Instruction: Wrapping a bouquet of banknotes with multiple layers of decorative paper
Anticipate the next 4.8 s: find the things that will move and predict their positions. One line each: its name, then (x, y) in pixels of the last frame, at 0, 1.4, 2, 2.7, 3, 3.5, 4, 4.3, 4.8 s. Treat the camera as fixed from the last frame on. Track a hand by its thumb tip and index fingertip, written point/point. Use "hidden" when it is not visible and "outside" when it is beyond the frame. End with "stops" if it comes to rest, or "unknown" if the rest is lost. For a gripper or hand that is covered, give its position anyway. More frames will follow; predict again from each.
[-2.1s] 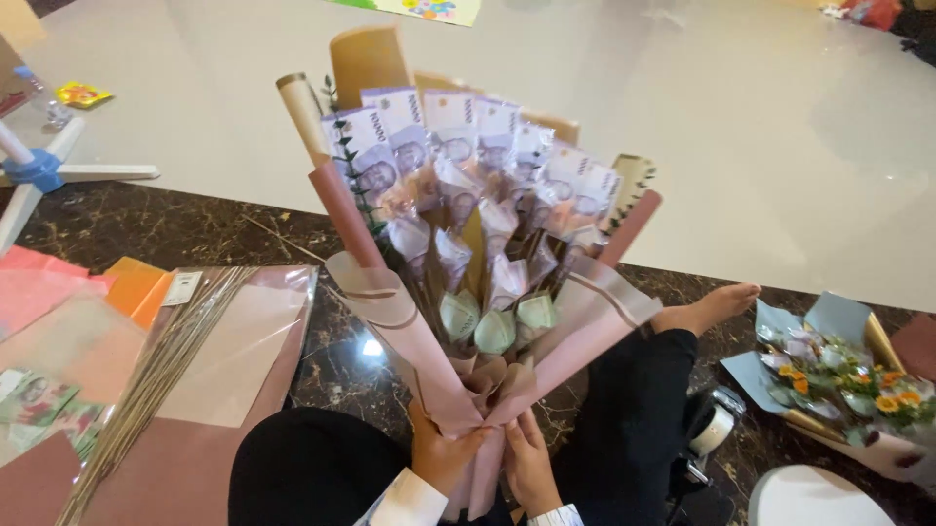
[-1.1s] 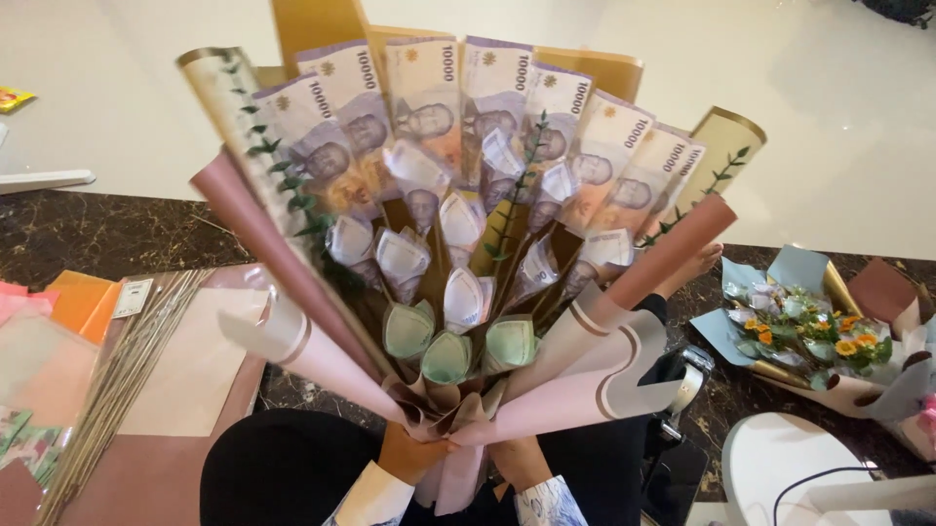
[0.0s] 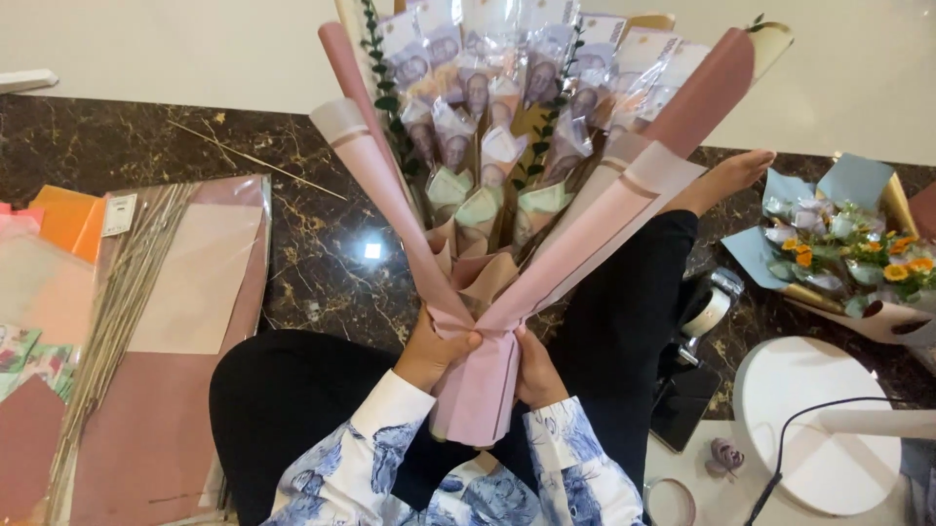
banknote bouquet wrapped in pink paper: (490, 197) (502, 185) (440, 170) (437, 189) (408, 185) (389, 191) (408, 176) (423, 175) (440, 166)
left hand: (498, 339)/(455, 283) (471, 349)/(474, 319) (460, 341)/(474, 334) (465, 343)/(486, 337) (453, 334)/(468, 317) (433, 347)/(449, 315) (445, 350)/(441, 300) (444, 355)/(441, 312) (454, 371)/(455, 321)
right hand: (512, 322)/(494, 315) (472, 347)/(488, 316) (678, 322)/(685, 311) (712, 331)/(733, 337) (687, 366)/(703, 370) (694, 382)/(709, 367) (488, 380)/(528, 306) (449, 364)/(490, 306) (453, 361)/(496, 311)

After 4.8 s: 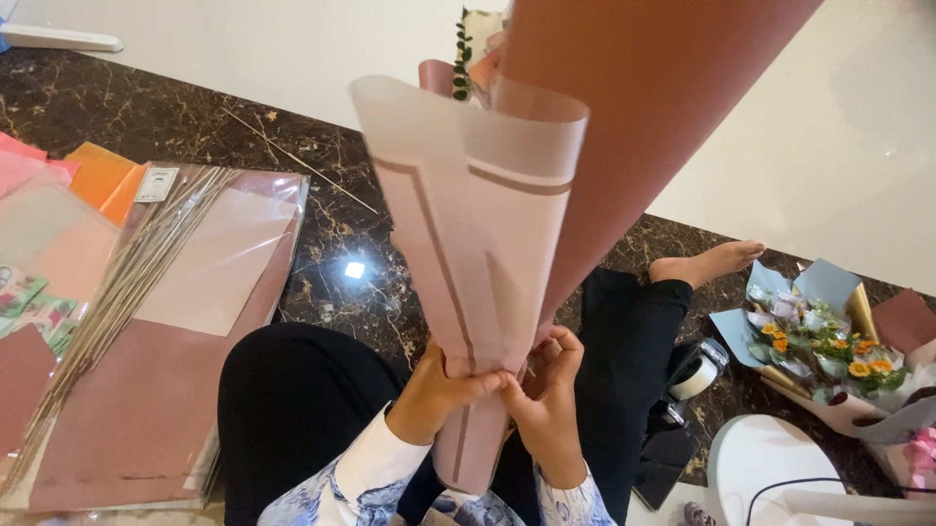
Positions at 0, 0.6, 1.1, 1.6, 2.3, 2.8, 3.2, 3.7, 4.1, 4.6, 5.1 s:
left hand: (502, 377)/(504, 334) (497, 370)/(469, 322) (492, 366)/(450, 321) (496, 360)/(441, 316) (489, 347)/(423, 295) (479, 337)/(402, 296) (490, 348)/(419, 298) (487, 357)/(442, 312) (486, 363)/(486, 314) (486, 376)/(475, 326) (477, 378)/(492, 339)
right hand: (502, 368)/(539, 331) (574, 357)/(597, 332) (511, 356)/(523, 358) (501, 352)/(520, 354) (493, 348)/(528, 343) (493, 344)/(531, 311) (503, 335)/(513, 336) (513, 334)/(516, 339) (516, 337)/(511, 344) (508, 346)/(530, 333) (511, 347)/(507, 328)

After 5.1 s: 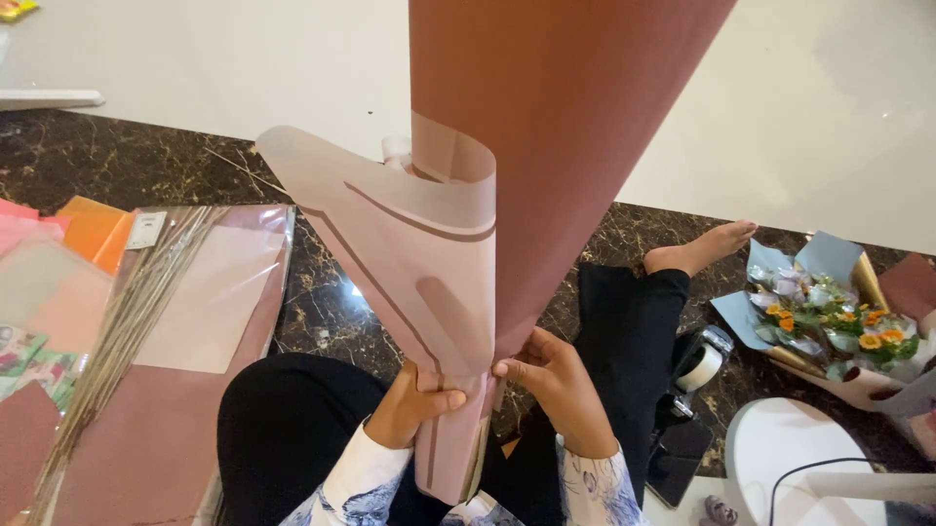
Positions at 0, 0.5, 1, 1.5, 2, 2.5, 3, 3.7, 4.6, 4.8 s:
banknote bouquet wrapped in pink paper: (483, 212) (441, 217) (555, 215) (595, 228) (577, 234) (527, 227) (529, 233) (491, 235) (542, 248) (515, 253)
left hand: (460, 391)/(476, 349) (461, 373)/(458, 330) (514, 383)/(481, 317) (492, 375)/(487, 375) (496, 396)/(497, 354) (476, 392)/(493, 339) (489, 379)/(479, 335) (492, 405)/(466, 339) (507, 416)/(500, 363) (512, 396)/(503, 348)
right hand: (491, 357)/(488, 337) (506, 357)/(511, 318) (499, 379)/(490, 347) (520, 355)/(475, 346) (518, 339)/(510, 341) (518, 402)/(516, 404) (513, 380)/(515, 371) (470, 399)/(479, 359) (710, 228)/(685, 262) (667, 205)/(657, 192)

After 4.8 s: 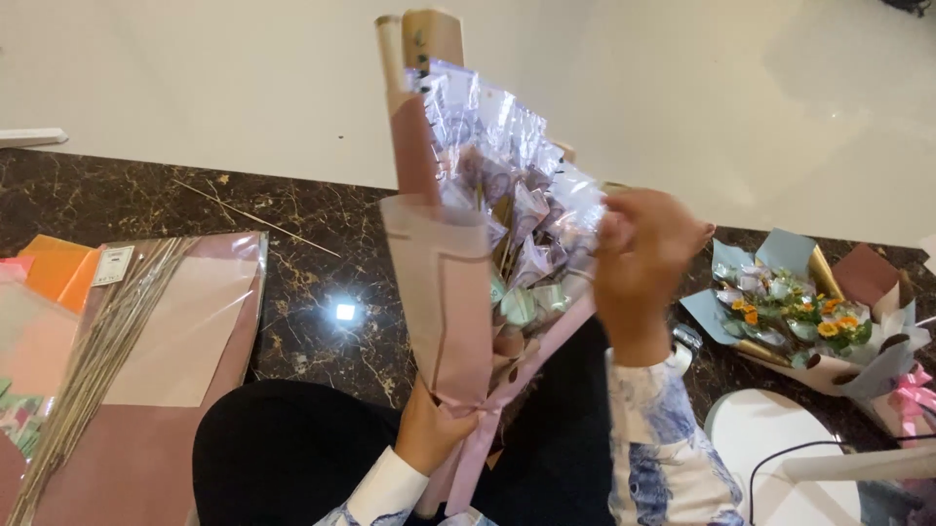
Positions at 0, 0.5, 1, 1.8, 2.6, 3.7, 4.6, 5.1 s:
banknote bouquet wrapped in pink paper: (483, 270) (502, 255) (443, 246) (363, 230) (307, 236) (215, 319) (248, 293) (261, 271)
left hand: (488, 409)/(477, 363) (487, 414)/(469, 369) (451, 399)/(445, 361) (435, 385)/(420, 363) (434, 389)/(394, 351) (321, 490)/(333, 465) unknown
right hand: (607, 218)/(602, 206) (490, 195)/(509, 175) (699, 373)/(703, 374) (676, 381)/(695, 385) (657, 432)/(672, 427) (440, 396)/(455, 411) (433, 395)/(420, 408) (439, 386)/(433, 409)

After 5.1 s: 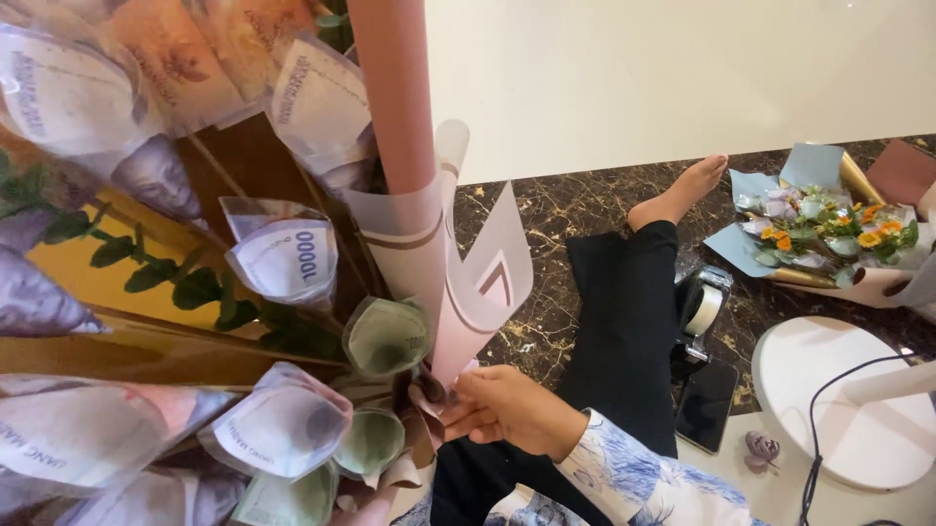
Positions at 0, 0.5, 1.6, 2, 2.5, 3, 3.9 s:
banknote bouquet wrapped in pink paper: (256, 300) (320, 251) (436, 227) (438, 233) (453, 244) (451, 253) (474, 247)
right hand: (451, 377)/(450, 400) (470, 384)/(490, 376) (453, 386)/(462, 348) (460, 393)/(469, 349) (466, 390)/(479, 354) (600, 273)/(612, 239) (409, 254)/(427, 203)

